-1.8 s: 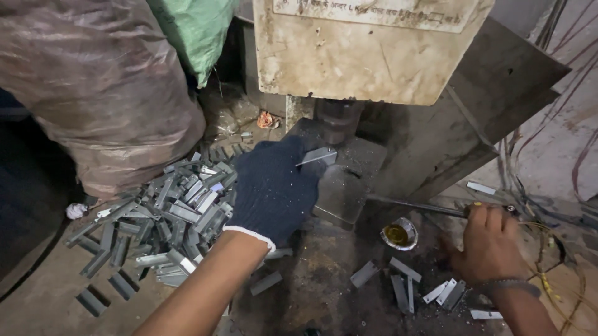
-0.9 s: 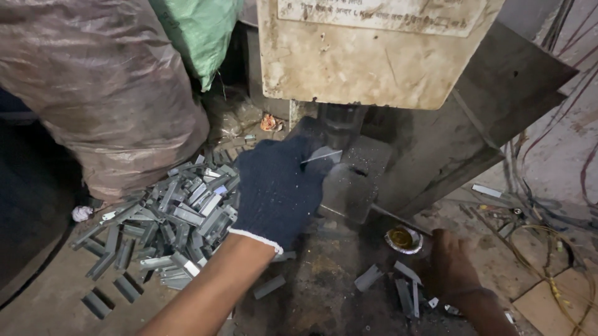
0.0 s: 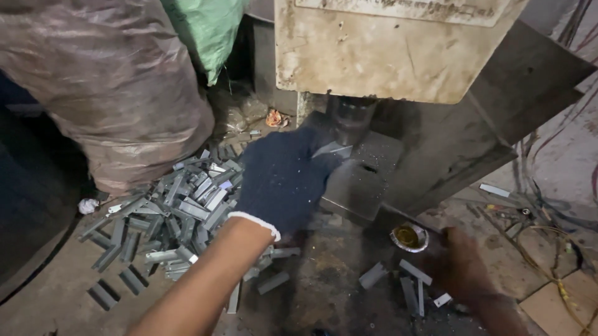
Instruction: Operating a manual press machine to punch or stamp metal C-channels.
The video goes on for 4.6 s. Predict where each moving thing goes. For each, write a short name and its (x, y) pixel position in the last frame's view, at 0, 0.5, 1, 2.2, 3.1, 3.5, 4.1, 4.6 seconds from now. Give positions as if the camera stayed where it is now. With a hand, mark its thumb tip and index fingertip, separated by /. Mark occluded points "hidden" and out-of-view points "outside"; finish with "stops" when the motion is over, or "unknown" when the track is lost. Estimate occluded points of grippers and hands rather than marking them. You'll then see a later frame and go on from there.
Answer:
long metal press lever: (434, 231) (476, 206) (482, 189) (485, 194) (447, 216) (435, 223) (429, 230) (433, 231)
short grey metal C-channel: (330, 153) (329, 158) (327, 164) (332, 169) (323, 151) (324, 149) (325, 150) (328, 151)
left hand: (338, 155)/(328, 148) (335, 161)/(316, 150) (330, 169)/(315, 167) (337, 184)/(318, 173) (309, 145)/(306, 137) (315, 145)/(300, 130) (318, 144)/(308, 138) (320, 147)/(313, 138)
right hand: (426, 258)/(438, 242) (484, 230)/(510, 208) (504, 198)/(530, 194) (491, 209)/(522, 192) (443, 246)/(474, 219) (427, 259)/(452, 230) (421, 262)/(439, 234) (422, 257)/(436, 238)

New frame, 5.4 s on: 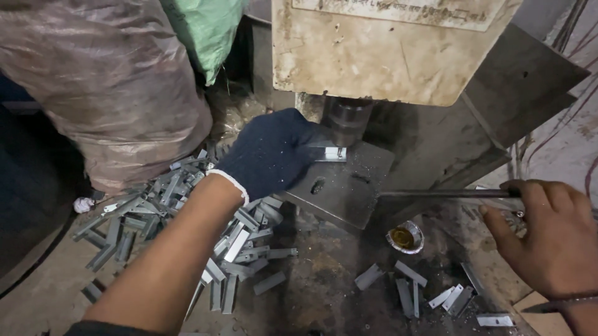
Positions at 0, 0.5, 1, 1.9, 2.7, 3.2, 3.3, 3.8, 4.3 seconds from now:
long metal press lever: (477, 194) (482, 189) (482, 189) (475, 195) (487, 183) stops
short grey metal C-channel: (325, 153) (325, 157) (326, 158) (330, 160) (320, 170) (282, 160) (261, 163) hidden hidden
short grey metal C-channel: (416, 298) (416, 298) (416, 298) (416, 298) (416, 298) (416, 298) (416, 298) (402, 286) (388, 274)
left hand: (324, 152)/(313, 137) (320, 162)/(316, 151) (313, 167)/(310, 155) (313, 175)/(310, 169) (314, 175)/(314, 164) (279, 164)/(284, 151) (258, 178)/(268, 164) (186, 202)/(184, 187) (354, 273)/(361, 244)
right hand: (490, 211)/(514, 190) (492, 207)/(517, 185) (487, 211)/(513, 188) (481, 223)/(506, 190) (444, 272)/(454, 244) (422, 324)/(414, 303) (421, 329)/(416, 305) (425, 324)/(421, 315) (425, 307)/(398, 294)

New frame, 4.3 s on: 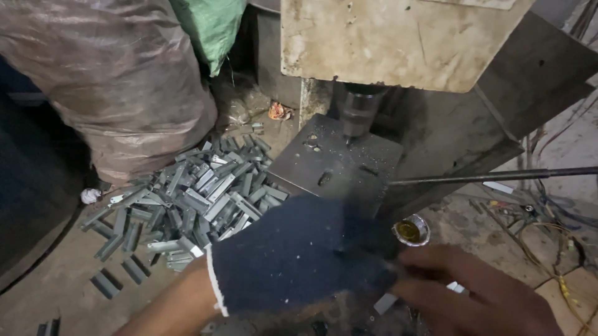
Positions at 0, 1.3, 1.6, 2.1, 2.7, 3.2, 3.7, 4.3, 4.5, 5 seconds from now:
long metal press lever: (497, 176) (466, 204) (461, 204) (459, 204) (460, 204) (458, 204) (448, 210) (441, 215) (440, 217) (436, 219)
short grey metal C-channel: (392, 268) (340, 154) (337, 151) (331, 146) (332, 145) stops
left hand: (359, 266)/(366, 237) (339, 169)/(323, 154) (333, 162)/(319, 149) (314, 144)/(310, 135) (319, 138)/(313, 128) (316, 139)/(309, 129) (317, 137)/(310, 129) (318, 135)/(315, 124) (321, 137)/(319, 122) (325, 137)/(316, 128)
right hand: (430, 301)/(403, 288) (474, 240)/(507, 203) (461, 237)/(497, 210) (460, 237)/(493, 208) (457, 239)/(491, 208) (452, 239)/(490, 207) (442, 248)/(484, 218) (435, 255)/(463, 219) (431, 256)/(461, 219) (427, 260)/(456, 227)

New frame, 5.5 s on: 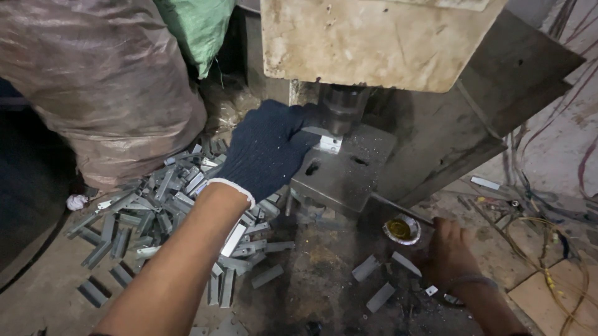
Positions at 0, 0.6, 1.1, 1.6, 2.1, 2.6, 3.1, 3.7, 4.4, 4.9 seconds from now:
long metal press lever: (423, 218) (419, 220) (427, 218) (473, 178) (480, 176) (477, 177) (479, 177) (478, 175) (479, 178) (461, 198)
short grey metal C-channel: (321, 140) (320, 139) (320, 143) (320, 148) (327, 155) (328, 155) (315, 167) (264, 142) (313, 156) (319, 152)
left hand: (313, 137)/(305, 125) (312, 134)/(309, 124) (310, 140)/(313, 121) (309, 151)/(306, 133) (319, 170)/(310, 159) (317, 170)/(309, 165) (308, 192)/(307, 164) (269, 148)/(260, 131) (305, 163)/(300, 141) (310, 157)/(307, 145)
right hand: (414, 258)/(435, 219) (415, 261)/(430, 228) (425, 249)/(438, 224) (494, 186)/(515, 174) (472, 194)/(492, 176) (463, 205)/(488, 174) (460, 214)/(480, 169) (462, 214)/(480, 170) (479, 201)/(507, 171) (451, 234)/(484, 194)

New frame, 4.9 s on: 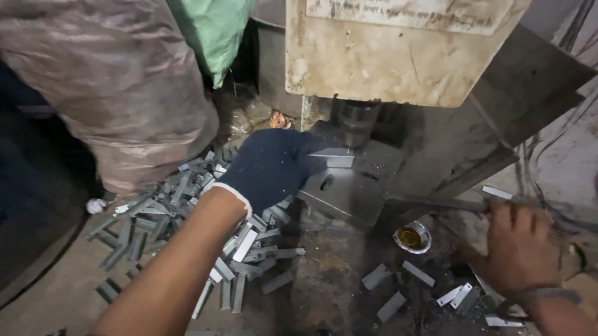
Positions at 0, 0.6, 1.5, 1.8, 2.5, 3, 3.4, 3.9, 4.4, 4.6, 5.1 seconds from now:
long metal press lever: (472, 206) (441, 196) (447, 222) (435, 227) (436, 228) (430, 229) (430, 229) (450, 222) (495, 185) stops
short grey metal C-channel: (331, 159) (327, 145) (342, 152) (335, 151) (333, 150) (331, 149) (332, 148) (331, 151) (324, 155) (324, 160) (268, 133)
left hand: (322, 164)/(320, 152) (319, 152)/(316, 140) (335, 156)/(331, 132) (327, 153)/(319, 133) (327, 154)/(315, 136) (328, 152)/(318, 129) (329, 151)/(311, 134) (324, 156)/(316, 139) (319, 164)/(322, 129) (319, 171)/(307, 120) (278, 135)/(271, 106)
right hand: (461, 242)/(496, 202) (450, 220)/(455, 191) (439, 270)/(461, 217) (432, 284)/(450, 226) (427, 277)/(447, 225) (422, 285)/(433, 237) (423, 285)/(432, 237) (450, 255)/(463, 227) (499, 219)/(526, 178) (490, 228)/(518, 192) (467, 253)/(483, 218)

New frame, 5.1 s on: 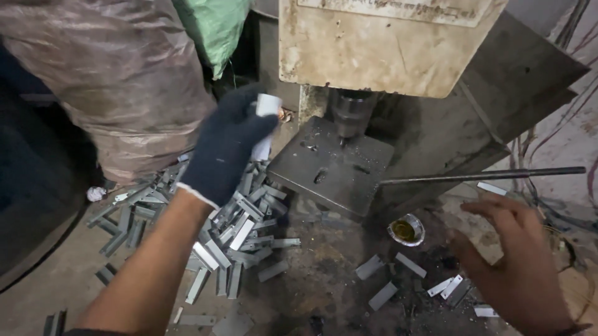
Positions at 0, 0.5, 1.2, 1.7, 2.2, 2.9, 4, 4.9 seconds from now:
long metal press lever: (484, 175) (481, 176) (452, 205) (434, 220) (425, 227) (475, 182) (483, 179) (443, 212)
short grey metal C-channel: (266, 123) (327, 151) (327, 145) (331, 143) (336, 147) (329, 148) (331, 160) (328, 142)
left hand: (276, 125)/(270, 98) (332, 162)/(322, 118) (332, 156)/(327, 123) (340, 151)/(333, 127) (333, 159)/(323, 148) (325, 154)/(321, 142) (329, 172)/(314, 165) (320, 137)/(315, 126)
right hand: (455, 241)/(470, 208) (496, 200)/(535, 173) (454, 246)/(493, 207) (436, 256)/(460, 227) (422, 265)/(423, 258) (489, 220)/(530, 179) (504, 205)/(537, 170) (445, 257)/(477, 214)

